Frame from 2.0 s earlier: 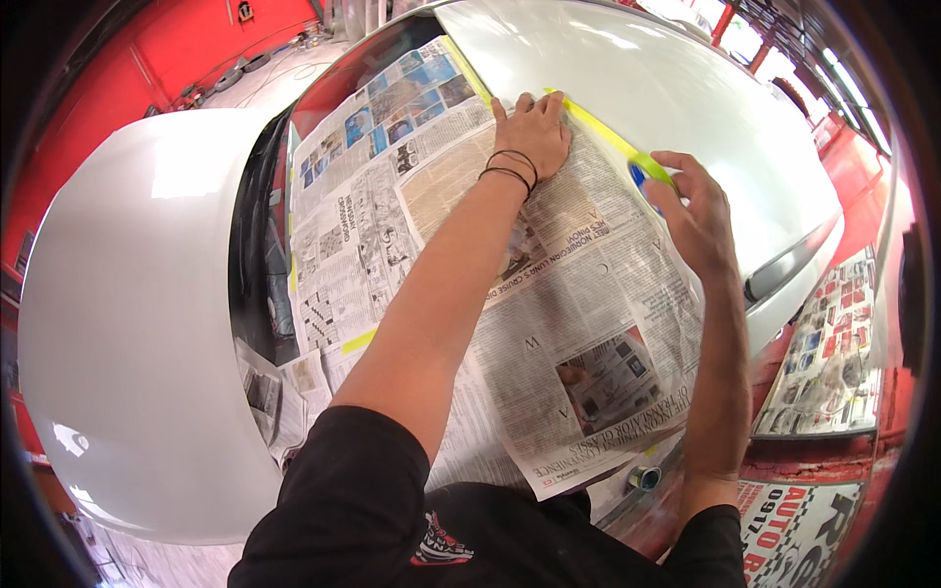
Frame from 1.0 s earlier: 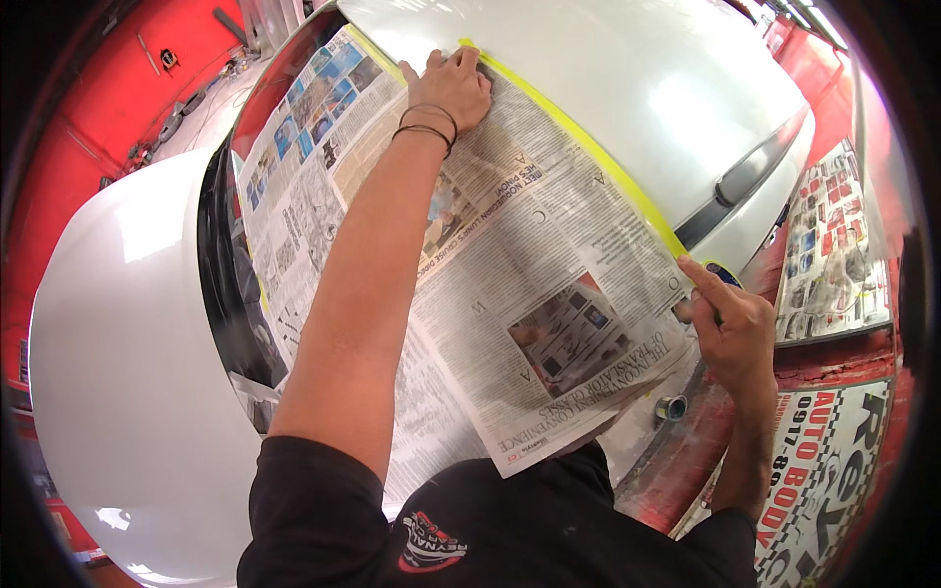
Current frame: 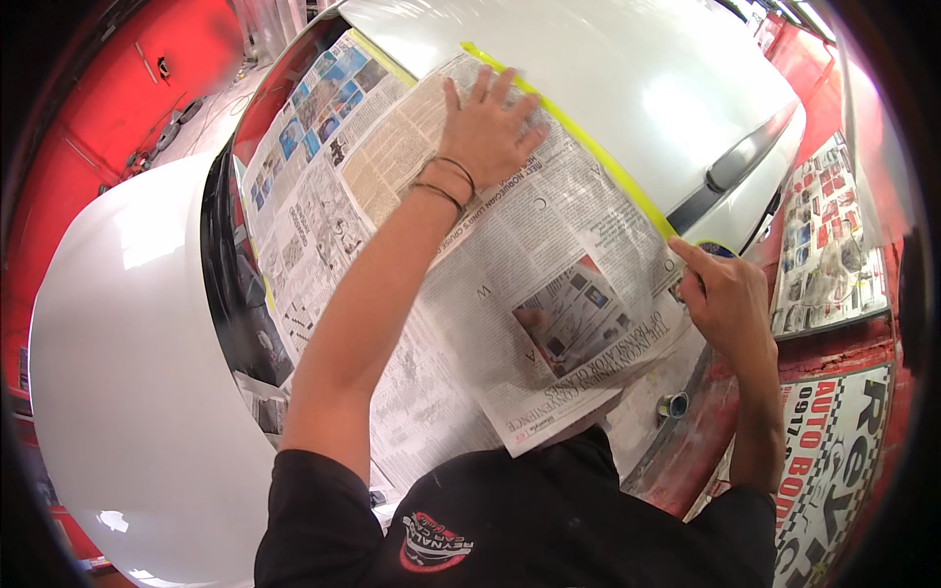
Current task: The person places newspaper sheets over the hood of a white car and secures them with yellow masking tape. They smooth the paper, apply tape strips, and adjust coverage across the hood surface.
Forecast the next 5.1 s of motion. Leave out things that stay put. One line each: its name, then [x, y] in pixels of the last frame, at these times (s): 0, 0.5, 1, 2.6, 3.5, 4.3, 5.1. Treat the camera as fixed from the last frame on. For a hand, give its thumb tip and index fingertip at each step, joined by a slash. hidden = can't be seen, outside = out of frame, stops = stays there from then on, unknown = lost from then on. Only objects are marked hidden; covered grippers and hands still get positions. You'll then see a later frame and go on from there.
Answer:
yellow masking tape roll: [713, 251] [704, 261] [734, 323] [773, 321] [374, 486] [637, 128] [709, 124]
newspaper sheet with photos: [515, 243] [511, 238] [517, 248] [512, 238] [378, 567] [300, 520] [369, 462]
left hand: [542, 131]/[533, 97] [630, 238]/[622, 189] [628, 235]/[621, 183] [722, 264]/[736, 246] [386, 506]/[376, 509] [251, 486]/[241, 461] [291, 390]/[248, 340]
right hand: [690, 275]/[678, 243] [697, 261]/[686, 231] [742, 317]/[727, 288] [769, 314]/[787, 256] [407, 471]/[412, 467] [657, 154]/[653, 148] [608, 325]/[584, 226]

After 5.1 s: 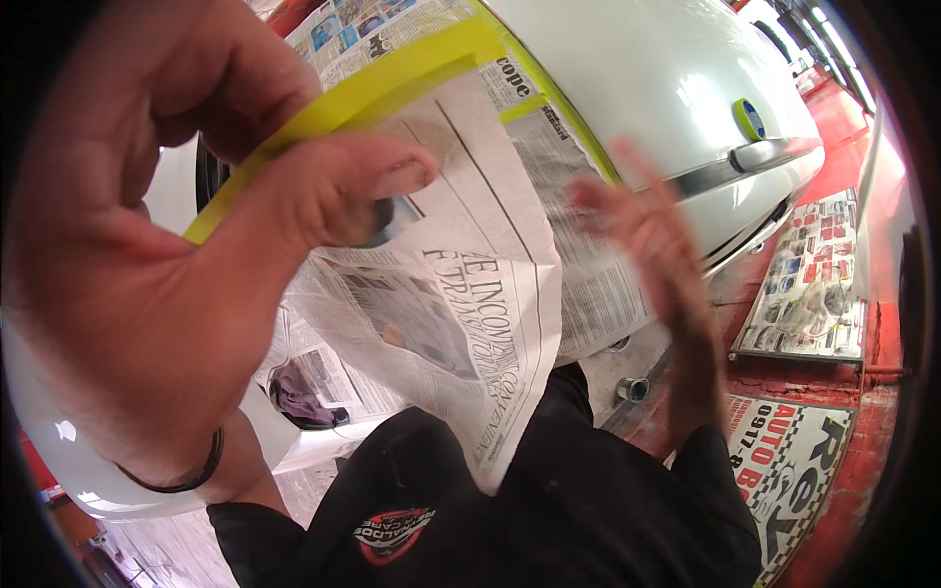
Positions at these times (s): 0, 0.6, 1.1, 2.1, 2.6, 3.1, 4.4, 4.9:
newspaper sheet with photos: [448, 265] [366, 183] [626, 160] [660, 105] [624, 83] [643, 35] [634, 55] [625, 36]
right hand: [663, 235]/[647, 152] [480, 266]/[475, 246] [740, 63]/[745, 74] [681, 26]/[701, 35] [621, 45]/[626, 9] [626, 67]/[618, 28] [613, 98]/[603, 37] [618, 92]/[595, 48]

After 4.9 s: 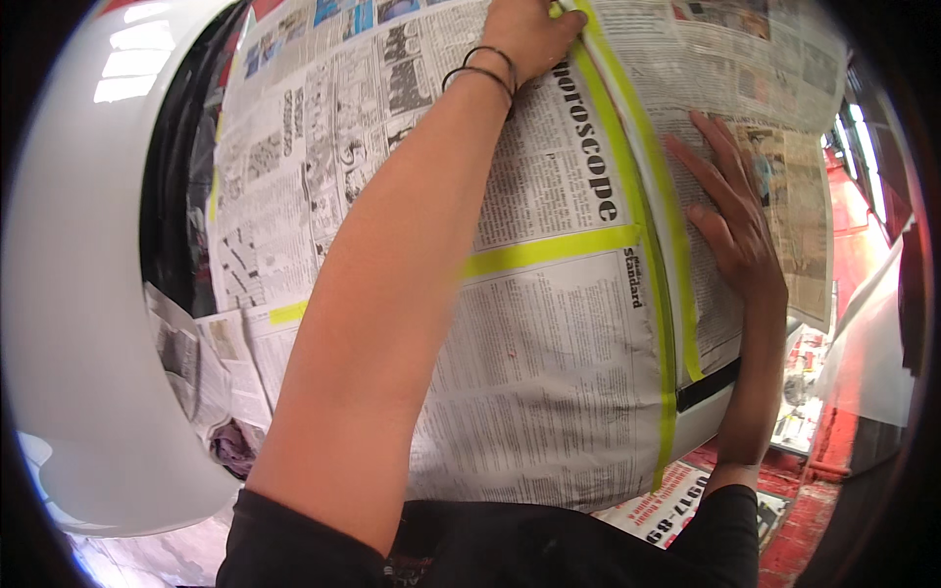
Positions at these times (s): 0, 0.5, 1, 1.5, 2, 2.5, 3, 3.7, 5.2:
newspaper sheet with photos: [720, 140] [722, 120] [728, 125] [723, 125] [725, 117] [730, 126] [729, 127] [726, 127] [745, 164]
left hand: [579, 15]/outside [582, 9]/outside [575, 12]/outside [574, 15]/outside [574, 15]/outside [576, 14]/outside [575, 15]/outside [575, 12]/outside [622, 138]/[628, 86]
right hand: [687, 217]/[677, 141] [680, 231]/[686, 144] [676, 230]/[680, 146] [671, 229]/[677, 148] [656, 200]/[657, 119] [659, 199]/[649, 129] [655, 199]/[649, 129] [662, 194]/[648, 130] [682, 179]/[671, 126]

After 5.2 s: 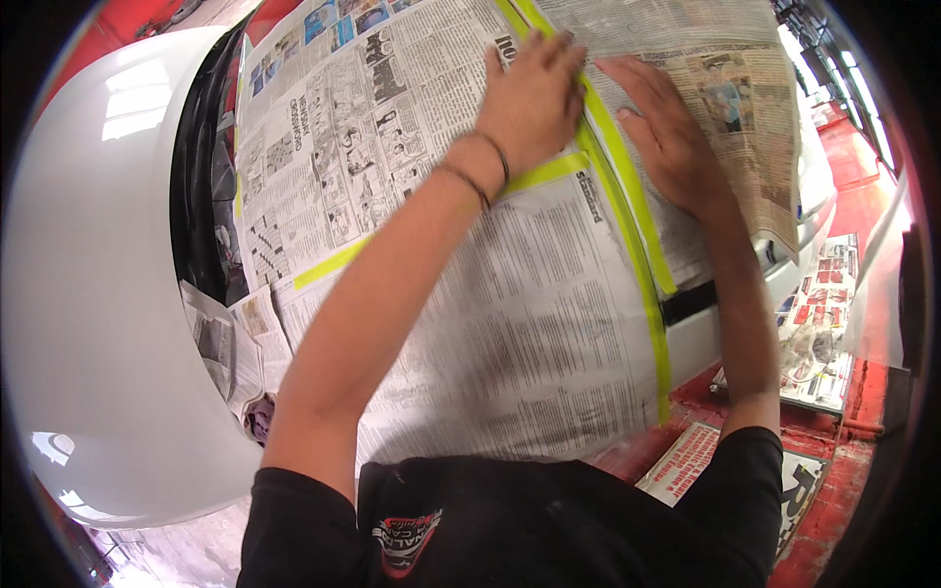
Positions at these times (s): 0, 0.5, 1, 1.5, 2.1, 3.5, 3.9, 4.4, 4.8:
newspaper sheet with photos: [691, 88] [697, 67] [702, 114] [696, 151] [723, 170] [600, 195] [563, 170] [688, 60] [717, 74]
left hand: [576, 89]/[573, 45] [618, 178]/[631, 129] [604, 160]/[624, 116] [577, 138]/[611, 112] [575, 146]/[608, 119] [582, 165]/[605, 131] [611, 176]/[629, 140] [619, 186]/[632, 144] [622, 202]/[630, 153]
right hand: [632, 113]/[610, 68] [662, 132]/[660, 108] [676, 235]/[674, 272] [680, 246]/[677, 253] [671, 254]/[676, 262] [664, 262]/[675, 271] [603, 327]/[606, 309] [625, 26]/outside outside

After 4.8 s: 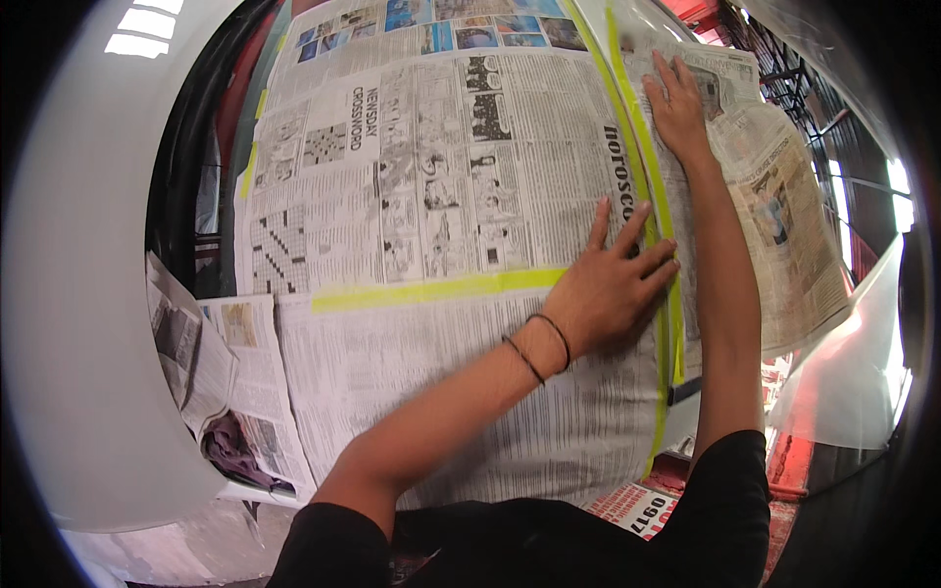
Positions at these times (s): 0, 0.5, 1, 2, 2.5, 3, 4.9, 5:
newspaper sheet with photos: [743, 206] [723, 191] [694, 186] [691, 190] [686, 188] stops
left hand: [654, 303]/[672, 265] [644, 307]/[666, 265] [593, 50]/[580, 42] [594, 18]/[583, 17] [595, 13]/[588, 14] [599, 8]/[590, 7] [589, 13]/[583, 16] [588, 11]/[583, 14]
right hand: [649, 78]/[658, 51] [635, 47]/[634, 24] [633, 43]/[634, 24] [637, 73]/[637, 49] [636, 70]/[632, 43] [633, 72]/[639, 48] [623, 77]/[636, 47] [622, 77]/[635, 48]

